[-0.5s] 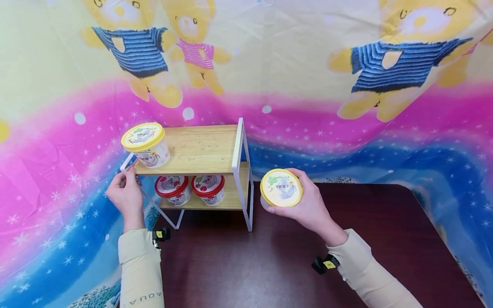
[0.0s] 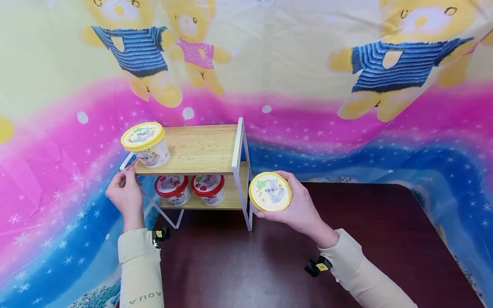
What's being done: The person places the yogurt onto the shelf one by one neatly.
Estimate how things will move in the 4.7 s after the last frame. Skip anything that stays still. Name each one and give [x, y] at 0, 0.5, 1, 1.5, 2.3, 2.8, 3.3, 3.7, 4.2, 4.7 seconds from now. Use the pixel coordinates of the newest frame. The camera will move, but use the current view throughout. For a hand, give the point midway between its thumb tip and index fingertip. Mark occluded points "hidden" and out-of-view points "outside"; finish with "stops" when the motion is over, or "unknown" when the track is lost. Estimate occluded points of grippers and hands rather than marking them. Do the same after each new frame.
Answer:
yogurt cup with yellow lid: [270, 193] [257, 198] [241, 205] [225, 209] [202, 201] [191, 188] [189, 175] [188, 167] [193, 152] [195, 140]
right hand: [268, 193] [255, 198] [239, 205] [222, 210] [200, 200] [190, 187] [187, 173] [187, 165] [194, 149] [196, 137]

